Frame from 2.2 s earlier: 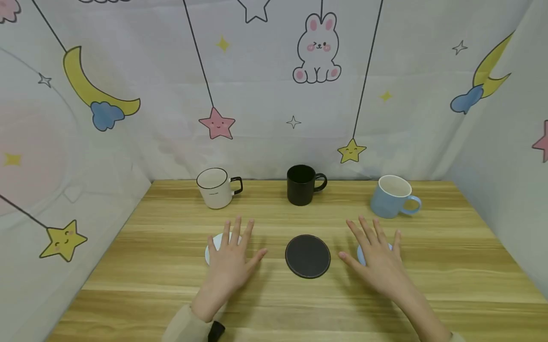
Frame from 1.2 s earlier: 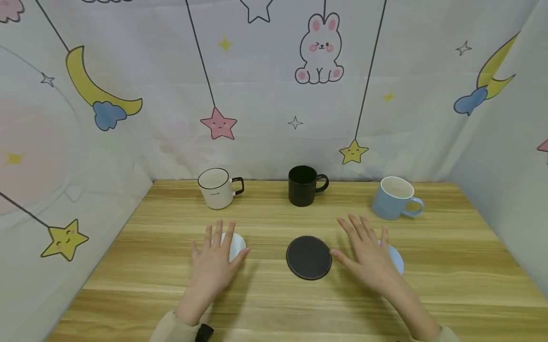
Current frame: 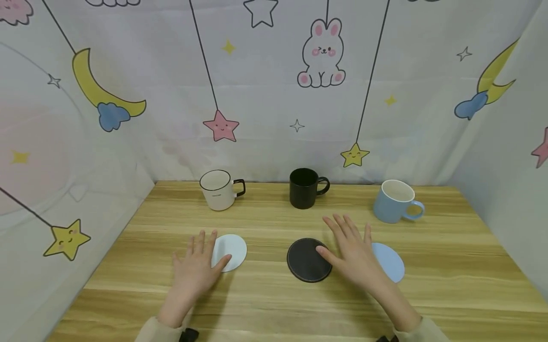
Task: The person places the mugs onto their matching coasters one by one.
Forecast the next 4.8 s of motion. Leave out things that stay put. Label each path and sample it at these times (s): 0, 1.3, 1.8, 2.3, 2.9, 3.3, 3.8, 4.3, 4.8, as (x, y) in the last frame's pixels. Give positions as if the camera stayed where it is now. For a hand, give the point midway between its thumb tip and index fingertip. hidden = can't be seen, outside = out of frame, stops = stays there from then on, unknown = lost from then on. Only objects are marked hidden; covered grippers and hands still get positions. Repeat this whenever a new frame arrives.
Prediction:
left hand: (219, 241) (213, 252) stops

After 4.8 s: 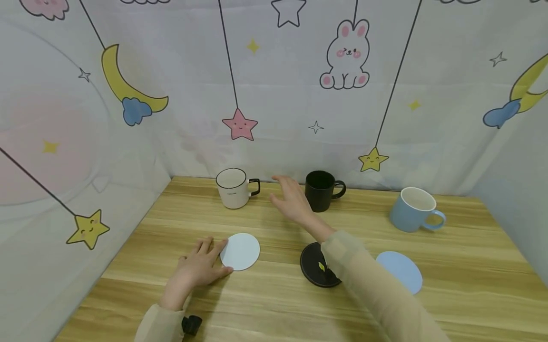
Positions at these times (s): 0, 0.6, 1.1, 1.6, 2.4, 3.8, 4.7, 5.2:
right hand: (267, 185) (261, 183) (259, 180) (254, 178) (249, 177) stops

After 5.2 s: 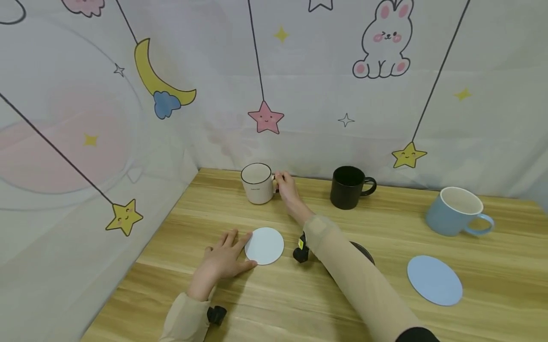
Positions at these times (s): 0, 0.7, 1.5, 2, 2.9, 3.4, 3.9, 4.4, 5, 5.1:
white mug with black rim and handle: (259, 183) (259, 185) (259, 188) (262, 188) (266, 191) (267, 192) (269, 196) (269, 203) (269, 207) (270, 207)
right hand: (272, 176) (273, 178) (274, 179) (280, 179) (284, 181) (285, 182) (288, 186) (288, 192) (290, 196) (290, 197)

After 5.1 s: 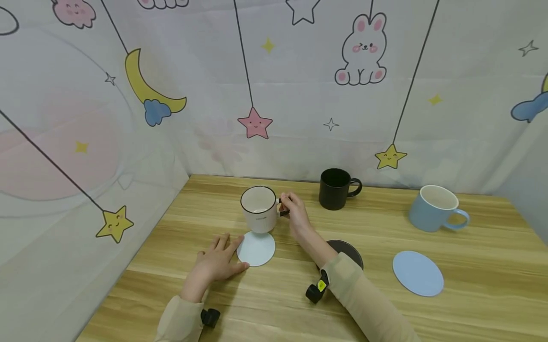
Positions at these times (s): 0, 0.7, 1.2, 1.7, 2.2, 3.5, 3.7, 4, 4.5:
white mug with black rim and handle: (260, 209) (259, 214) (259, 218) (258, 223) (257, 227) (254, 235) stops
right hand: (279, 198) (279, 202) (279, 206) (279, 209) (277, 213) (275, 219) stops

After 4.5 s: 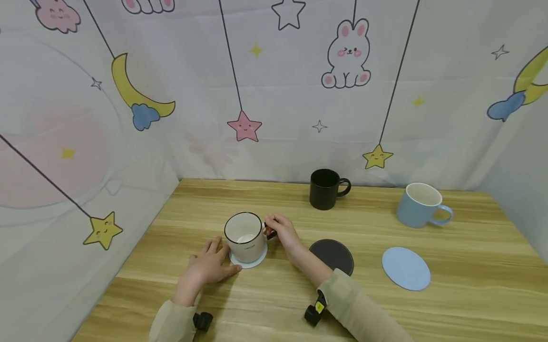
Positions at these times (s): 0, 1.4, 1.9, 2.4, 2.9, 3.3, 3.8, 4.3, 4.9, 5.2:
left hand: (233, 252) (231, 257) (233, 262) (242, 265) (256, 268) (268, 267) (284, 260) (295, 259) (302, 254) (304, 251)
right hand: (262, 220) (270, 220) (277, 224) (286, 229) (297, 234) (306, 235) (313, 233) (319, 230) (321, 227) (328, 223)

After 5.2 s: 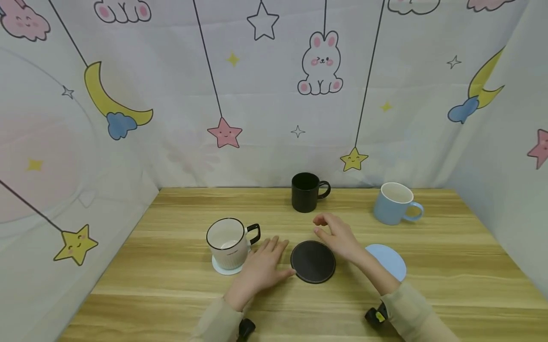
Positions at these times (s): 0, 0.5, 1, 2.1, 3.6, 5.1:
right hand: (309, 224) (317, 211) (321, 199) (320, 185) stops

